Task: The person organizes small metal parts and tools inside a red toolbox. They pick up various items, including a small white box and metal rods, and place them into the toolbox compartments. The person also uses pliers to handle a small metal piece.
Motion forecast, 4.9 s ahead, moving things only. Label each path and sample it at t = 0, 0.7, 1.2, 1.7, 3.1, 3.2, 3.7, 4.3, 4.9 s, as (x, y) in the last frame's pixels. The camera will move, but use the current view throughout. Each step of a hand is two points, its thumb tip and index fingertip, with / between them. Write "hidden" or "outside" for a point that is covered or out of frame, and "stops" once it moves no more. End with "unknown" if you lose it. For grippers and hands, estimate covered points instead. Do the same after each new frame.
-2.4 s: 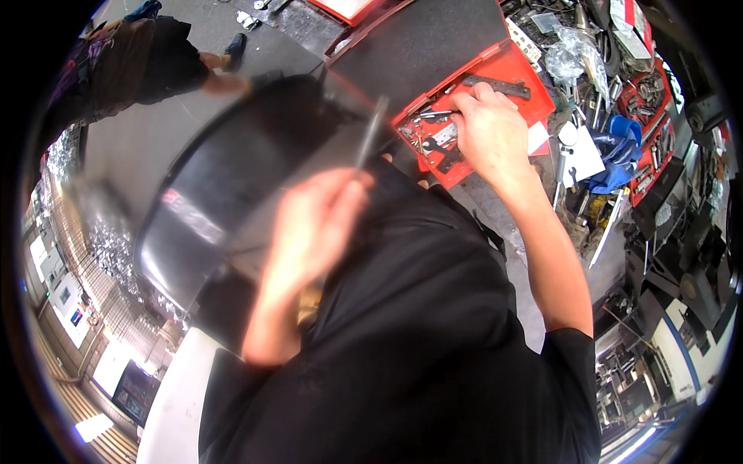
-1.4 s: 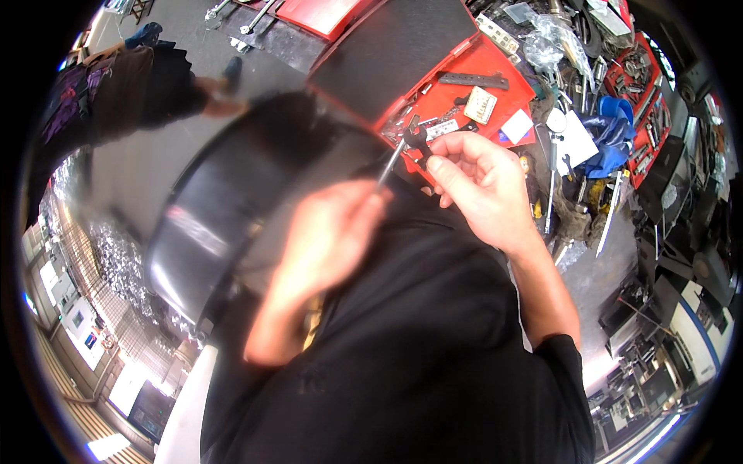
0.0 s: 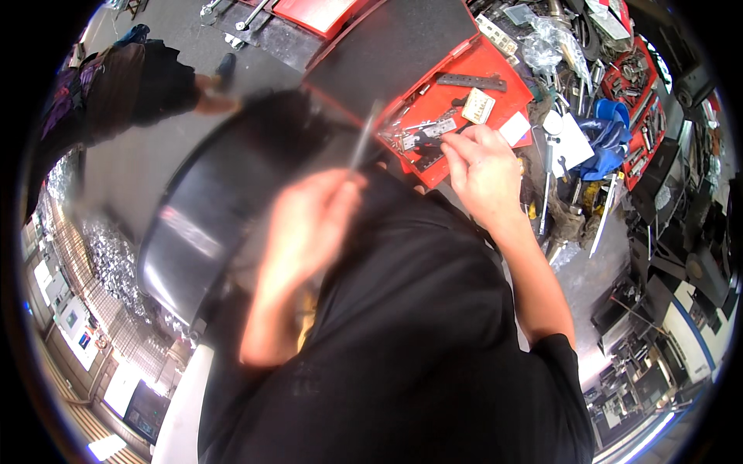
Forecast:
thin metal rod: (363, 139) (362, 137) (363, 144) (386, 131) (367, 144) (373, 140) (415, 145) (439, 165) (480, 212)
small black wrench: (563, 167) (563, 167) (563, 167) (563, 167) (563, 159) (519, 149) hidden hidden hidden
left hand: (347, 186)/(350, 184) (348, 182)/(353, 183) (353, 185)/(358, 185) (378, 177)/(381, 178) (362, 196)/(366, 196) (367, 192)/(372, 193) (408, 175)/(409, 179) (428, 196)/(428, 193) (468, 247)/(466, 238)
right hand: (449, 148)/(449, 140) (458, 154)/(468, 145) (468, 122)/(483, 107) (506, 181)/(515, 174) (555, 160)/(563, 155) (517, 156)/(524, 139) (513, 183)/(514, 173) (557, 226)/(559, 222) (561, 223)/(573, 220)

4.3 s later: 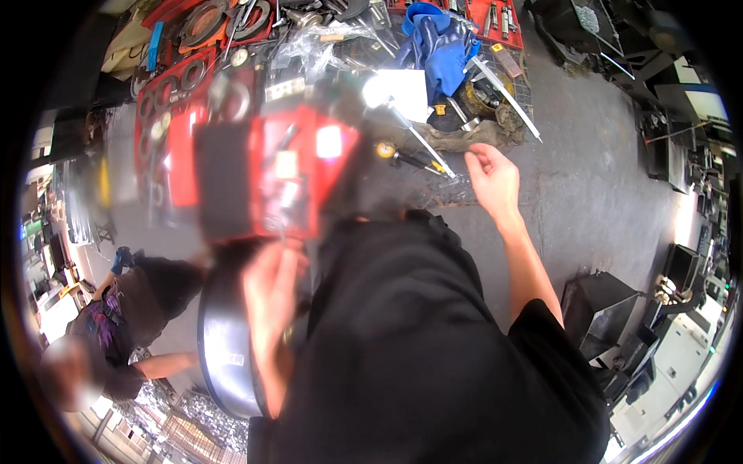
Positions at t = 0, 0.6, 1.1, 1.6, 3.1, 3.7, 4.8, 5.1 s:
thin metal rod: (284, 226) (325, 231) (307, 250) (294, 258) (282, 261) (280, 255) (244, 256) (242, 248)
green-handled pliers: hidden hidden hidden hidden (429, 133) (410, 156) (286, 261) (295, 255)
left hand: (290, 251)/(299, 246) (332, 262)/(338, 255) (322, 277)/(325, 266) (307, 285)/(313, 275) (289, 288)/(295, 279) (295, 281)/(300, 270) (255, 289)/(260, 270) (251, 291)/(246, 275)
right hand: (469, 155)/(473, 148) (479, 146)/(488, 132) (498, 114)/(502, 108) (476, 125)/(476, 121) (423, 130)/(442, 125) (436, 188)/(423, 175) (333, 302)/(337, 301) (344, 295)/(353, 294)

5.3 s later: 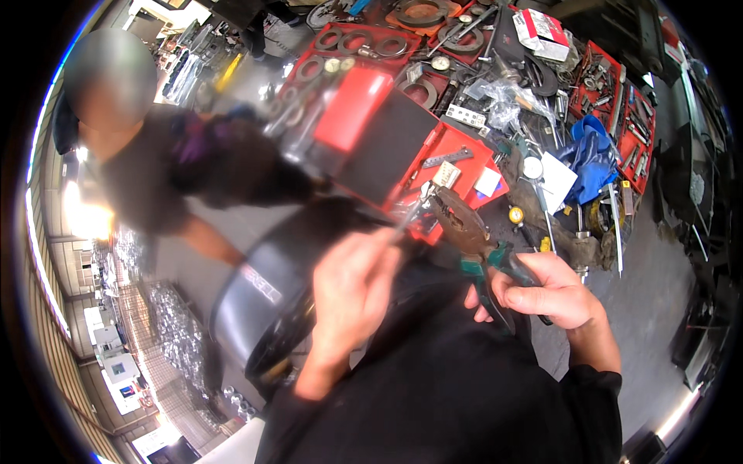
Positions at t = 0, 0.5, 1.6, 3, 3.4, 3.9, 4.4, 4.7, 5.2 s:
thin metal rod: (412, 213) (414, 216) (418, 229) (421, 226) (423, 227) (423, 225) (425, 226) (425, 230) (425, 237)
green-handled pliers: (478, 247) (487, 254) (489, 262) (492, 265) (491, 266) (490, 261) (491, 262) (492, 266) (493, 274)
left hand: (388, 248)/(392, 231) (388, 249)/(392, 228) (393, 258)/(396, 239) (396, 256)/(400, 240) (395, 258)/(398, 239) (399, 256)/(404, 239) (397, 260)/(403, 240) (395, 264)/(401, 243) (394, 269)/(399, 247)
right hand: (505, 296)/(497, 300) (519, 300)/(512, 309) (500, 302)/(505, 308) (518, 305)/(519, 314) (509, 306)/(510, 312) (513, 290)/(499, 303) (518, 281)/(496, 298) (515, 289)/(499, 311) (509, 305)/(506, 325)

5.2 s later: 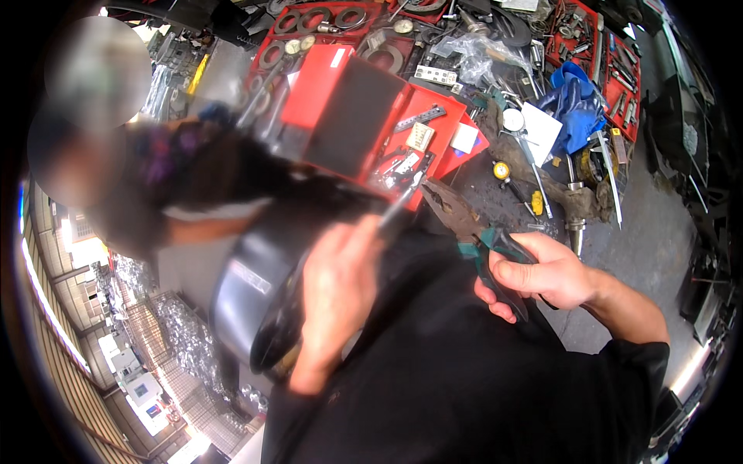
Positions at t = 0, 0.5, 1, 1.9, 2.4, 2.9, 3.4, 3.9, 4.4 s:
green-handled pliers: (474, 234) (481, 224) (480, 233) (477, 232) (478, 244) (478, 246) (469, 262) (461, 272) (459, 269)
left hand: (369, 241)/(372, 217) (380, 245)/(385, 220) (383, 244)/(390, 220) (376, 237)/(380, 215) (370, 240)/(374, 216) (371, 244)/(374, 220) (370, 226)/(395, 235) (384, 224)/(389, 239) (382, 214)/(378, 243)
right hand: (495, 268)/(496, 291) (485, 266)/(504, 249) (505, 266)/(492, 274) (513, 247)/(484, 276) (508, 270)/(489, 291) (501, 281)/(503, 298) (497, 302)/(503, 310) (491, 300)/(459, 306) (482, 303)/(478, 319)

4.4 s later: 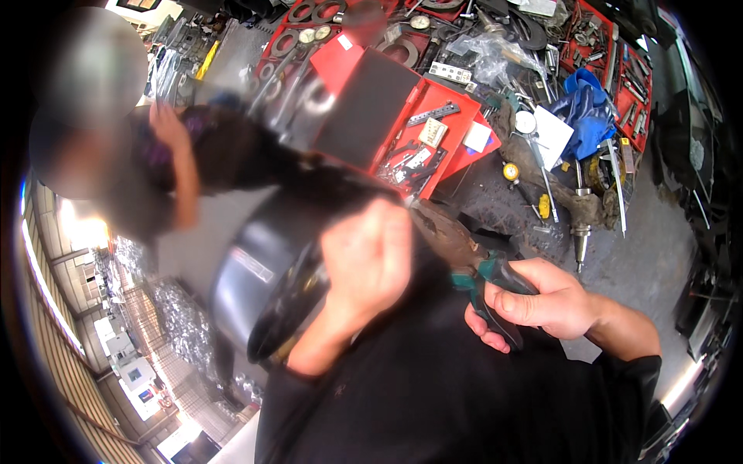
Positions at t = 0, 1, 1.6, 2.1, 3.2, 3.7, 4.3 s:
thin metal rod: (409, 203) (391, 196) (404, 205) (436, 196) (415, 193) (418, 192) (424, 193)
green-handled pliers: (471, 266) (516, 216) (498, 198) hidden hidden hidden hidden
left hand: (396, 206)/(389, 236) (380, 198)/(393, 230) (392, 212)/(414, 234) (425, 207)/(432, 217) (412, 206)/(423, 212) (412, 207)/(422, 208) (418, 206)/(428, 211)
right hand: (494, 301)/(487, 317) (508, 237)/(527, 235) (505, 217)/(511, 204) (446, 196)/(442, 189) (423, 193)/(424, 190) (422, 195)/(425, 190) (431, 195)/(429, 190)

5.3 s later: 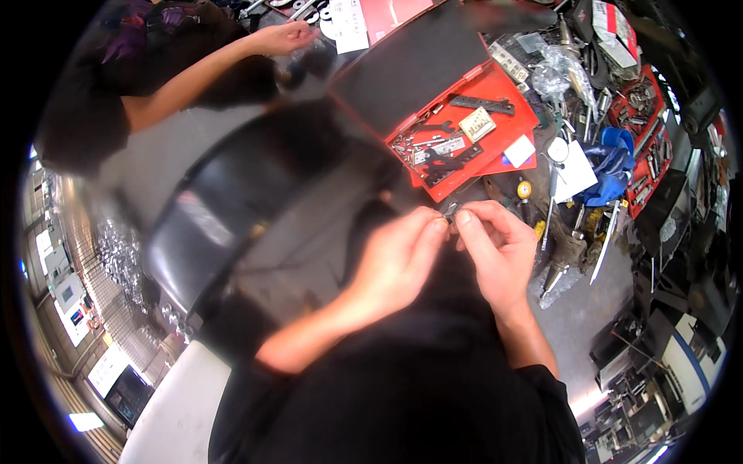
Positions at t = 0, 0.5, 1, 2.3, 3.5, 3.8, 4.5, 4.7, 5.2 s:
thin metal rod: (449, 212) (433, 186) (432, 184) (431, 183) (421, 181) stops
left hand: (442, 223)/(444, 231) (426, 197)/(431, 204) (427, 196)/(431, 204) (426, 196)/(432, 205) (417, 184)/(421, 208) stops
right hand: (459, 218)/(455, 212) (437, 190)/(436, 185) (437, 190)/(437, 181) (437, 187)/(436, 181) (470, 163)/(473, 156) (469, 162)/(471, 155) (457, 162)/(460, 156) (458, 161)/(461, 156) (465, 162)/(467, 156)

